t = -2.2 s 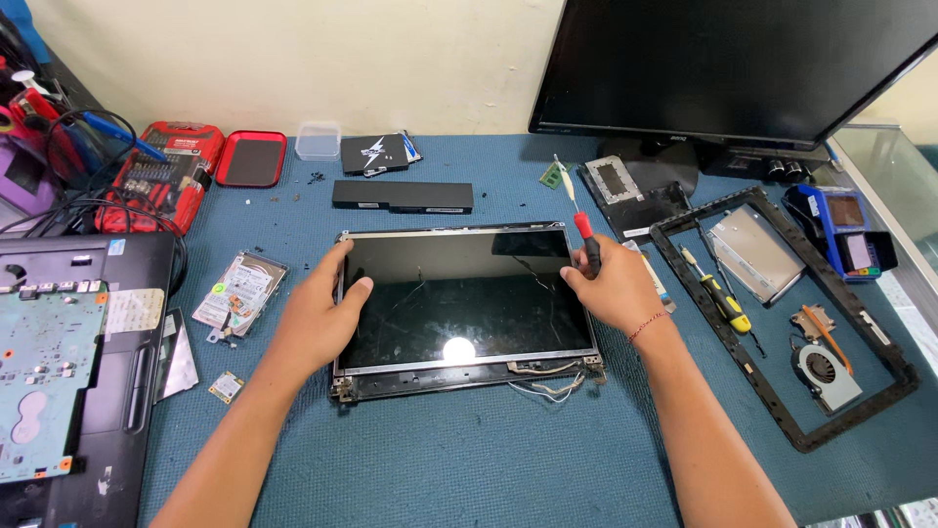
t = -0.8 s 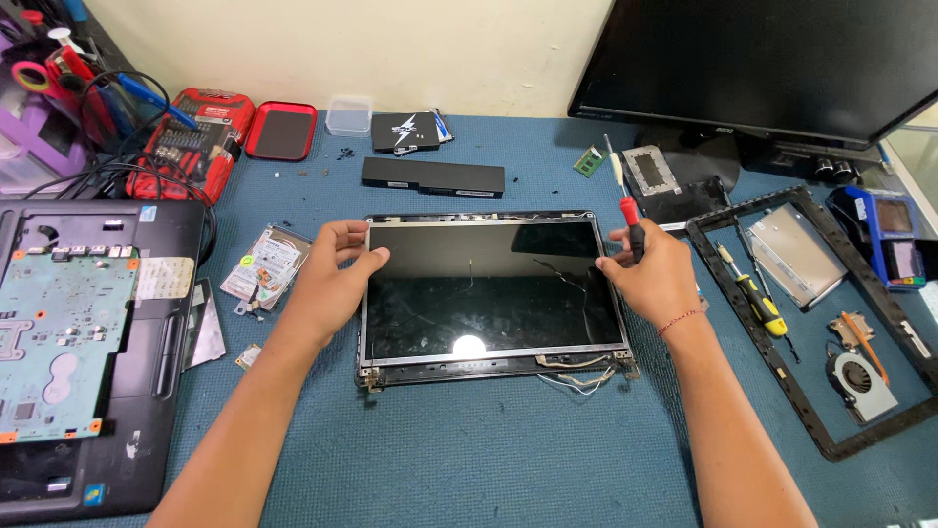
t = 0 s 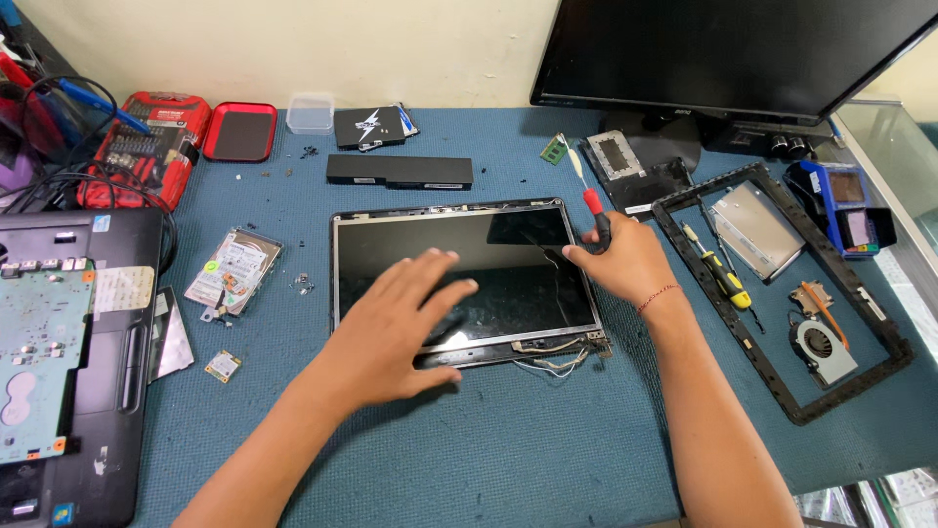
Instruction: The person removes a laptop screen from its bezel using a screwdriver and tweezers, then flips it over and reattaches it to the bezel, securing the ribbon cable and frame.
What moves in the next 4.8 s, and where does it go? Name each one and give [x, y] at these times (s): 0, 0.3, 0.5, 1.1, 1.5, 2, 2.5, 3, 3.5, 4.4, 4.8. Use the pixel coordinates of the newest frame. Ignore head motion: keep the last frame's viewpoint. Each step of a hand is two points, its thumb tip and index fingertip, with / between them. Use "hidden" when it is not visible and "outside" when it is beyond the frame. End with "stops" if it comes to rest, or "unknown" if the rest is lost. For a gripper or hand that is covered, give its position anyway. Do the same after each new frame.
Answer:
laptop screen in its lid: [463, 283] [463, 281] [462, 273] [459, 260] stops
red and black screwdriver: [592, 201] [599, 196] [581, 202] [516, 293] [547, 296] [569, 279] [512, 289] [503, 285] [515, 273] [513, 279] [512, 283]
white and black display cables: [553, 362] [553, 362] [553, 362] [510, 333] [511, 331] [599, 406] [516, 363] stops
left hand: [457, 375]/[472, 285] [455, 351]/[494, 330] [463, 331]/[475, 335] [451, 327]/[450, 339] [447, 328]/[441, 340] [444, 341]/[452, 347] [506, 353]/[512, 334] [505, 356]/[510, 333] stops
right hand: [567, 252]/[591, 249] [571, 251]/[591, 244] [555, 267]/[575, 250] [551, 330]/[554, 319] [561, 326]/[580, 318] [581, 351]/[609, 328] [544, 339]/[554, 322] [535, 330]/[537, 315] [550, 332]/[553, 308] [549, 329]/[553, 316] [548, 335]/[554, 321]

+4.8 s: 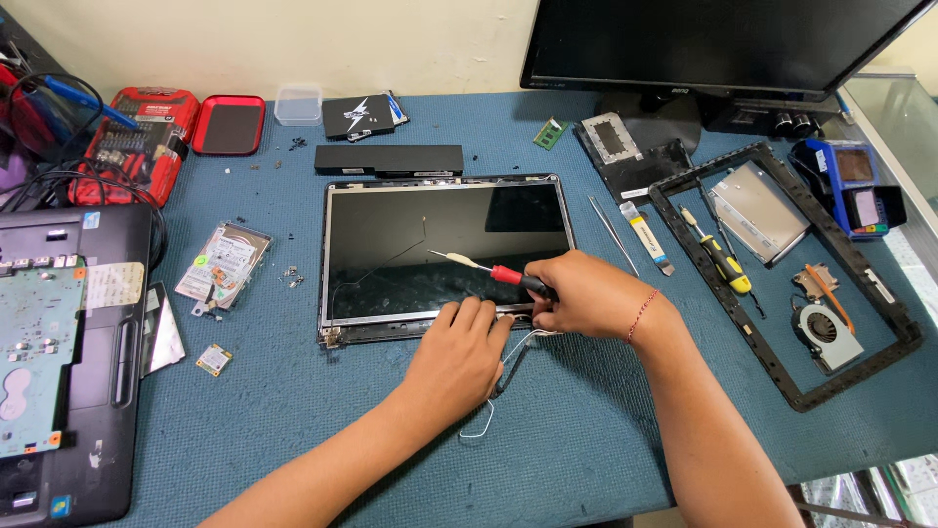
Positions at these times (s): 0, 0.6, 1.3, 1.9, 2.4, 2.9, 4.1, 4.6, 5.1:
red and black screwdriver: [503, 273] [498, 272] [522, 271] [524, 263] [532, 256] [618, 222] [596, 252] stops
metal tweezers: [613, 235] [613, 235] [613, 235] [613, 235] [613, 235] [613, 235] [552, 267] [547, 271] [545, 272]
right hand: [540, 325]/[546, 311] [533, 320]/[538, 308] [537, 320]/[542, 304] [534, 319]/[546, 295] [536, 318]/[552, 291] [613, 246]/[623, 263] [531, 299]/[533, 290] stops

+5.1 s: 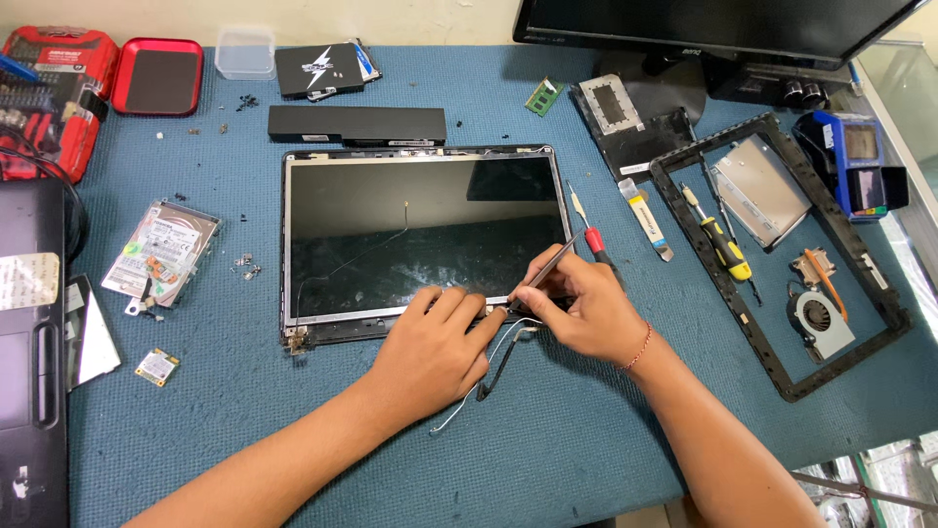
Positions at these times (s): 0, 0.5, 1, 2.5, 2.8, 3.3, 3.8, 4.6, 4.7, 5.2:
metal tweezers: [545, 270] [539, 273] [543, 266] [593, 255] [629, 244] [597, 273] [584, 289] [616, 265] [602, 267] [598, 268]
white and black display cables: [498, 353] [497, 353] [499, 350] [508, 349] [510, 346] [514, 342] [530, 325] [528, 355] stops
left hand: [485, 342]/[498, 317] [486, 343]/[498, 318] [485, 342]/[500, 317] [499, 349]/[530, 313] [500, 348]/[532, 311] [503, 347]/[523, 307] [507, 319]/[524, 307] [560, 317]/[558, 312] [557, 318]/[555, 313] [565, 311]/[554, 319]
right hand: [520, 292]/[526, 285] [517, 296]/[520, 290] [520, 293]/[521, 285] [593, 289]/[589, 292] [609, 276]/[615, 273] [572, 331]/[589, 302] [577, 332]/[584, 314] [593, 337]/[607, 293] [590, 321]/[598, 293] [590, 319]/[603, 297]

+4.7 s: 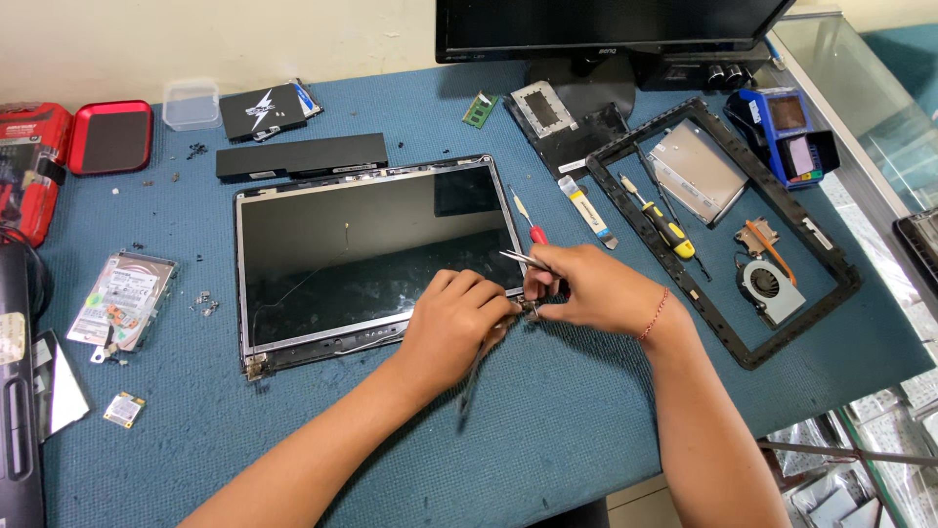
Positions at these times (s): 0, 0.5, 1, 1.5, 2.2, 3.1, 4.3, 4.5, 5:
metal tweezers: [531, 263] [530, 265] [529, 279] [541, 284] [542, 274] [540, 271] [538, 271] [538, 271] [531, 283]
white and black display cables: [481, 356] [479, 362] [480, 363] [481, 366] [477, 365] [481, 354] [484, 339] [483, 338] [480, 330]
left hand: [507, 318]/[505, 313] [511, 310]/[504, 319] [508, 316]/[502, 318] [507, 317]/[508, 314] [517, 320]/[503, 323] [515, 323]/[512, 310] [511, 322]/[513, 313] [512, 322]/[520, 313] [516, 339]/[510, 296]
right hand: [539, 316]/[541, 289] [540, 315]/[546, 292] [542, 325]/[546, 304] [548, 336]/[550, 311] [545, 325]/[556, 302] [543, 325]/[561, 296] [543, 326]/[553, 302] [544, 328]/[551, 302] [535, 337]/[536, 310]

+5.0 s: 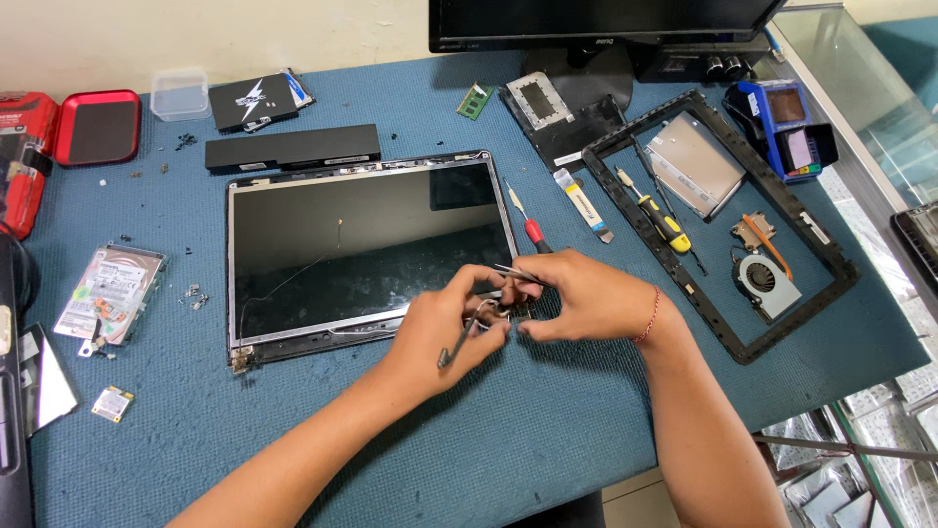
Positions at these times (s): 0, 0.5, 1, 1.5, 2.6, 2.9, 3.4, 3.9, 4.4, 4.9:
metal tweezers: [523, 276] [520, 274] [519, 271] [518, 267] [525, 262] [526, 261] [525, 262] [533, 258] [523, 269] [523, 268]
white and black display cables: [472, 323] [494, 352] [526, 355] [509, 362] [492, 320] [501, 327] [506, 338] [510, 348] [512, 355] [505, 350]
left hand: [507, 332]/[502, 289] [511, 350]/[503, 327] [533, 393]/[534, 415] [440, 348]/[473, 294] [462, 301]/[489, 270] [495, 331]/[494, 311] [494, 327]/[499, 315] [506, 325]/[509, 319] [508, 351]/[505, 341] [506, 370]/[508, 328]

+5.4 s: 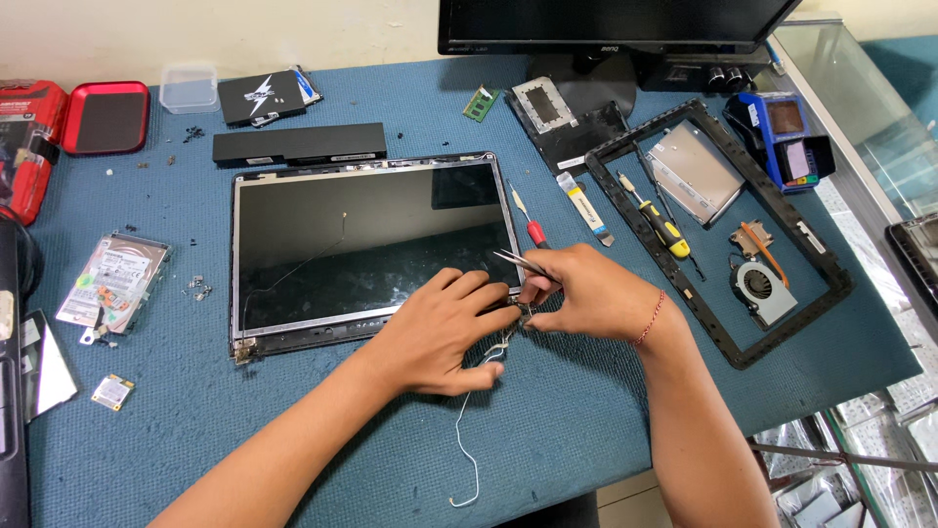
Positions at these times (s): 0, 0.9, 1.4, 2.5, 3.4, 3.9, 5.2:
red and black screwdriver: [535, 232] [535, 232] [535, 232] [535, 232] [535, 232] [535, 232] [582, 170]
metal tweezers: [526, 264] [527, 265] [526, 268] [552, 258] [549, 248] [562, 303] [548, 313]
left hand: [500, 372]/[514, 318] [504, 327]/[501, 322] [508, 313]/[503, 307] [502, 317]/[499, 302] [495, 312]/[493, 307] [499, 310]/[499, 296] [366, 293]/[367, 257]
right hand: [538, 322]/[547, 292] [537, 322]/[543, 295] [536, 325]/[545, 300] [534, 298]/[556, 288] [533, 293]/[555, 276] [539, 284]/[569, 327] [600, 203]/[584, 216]

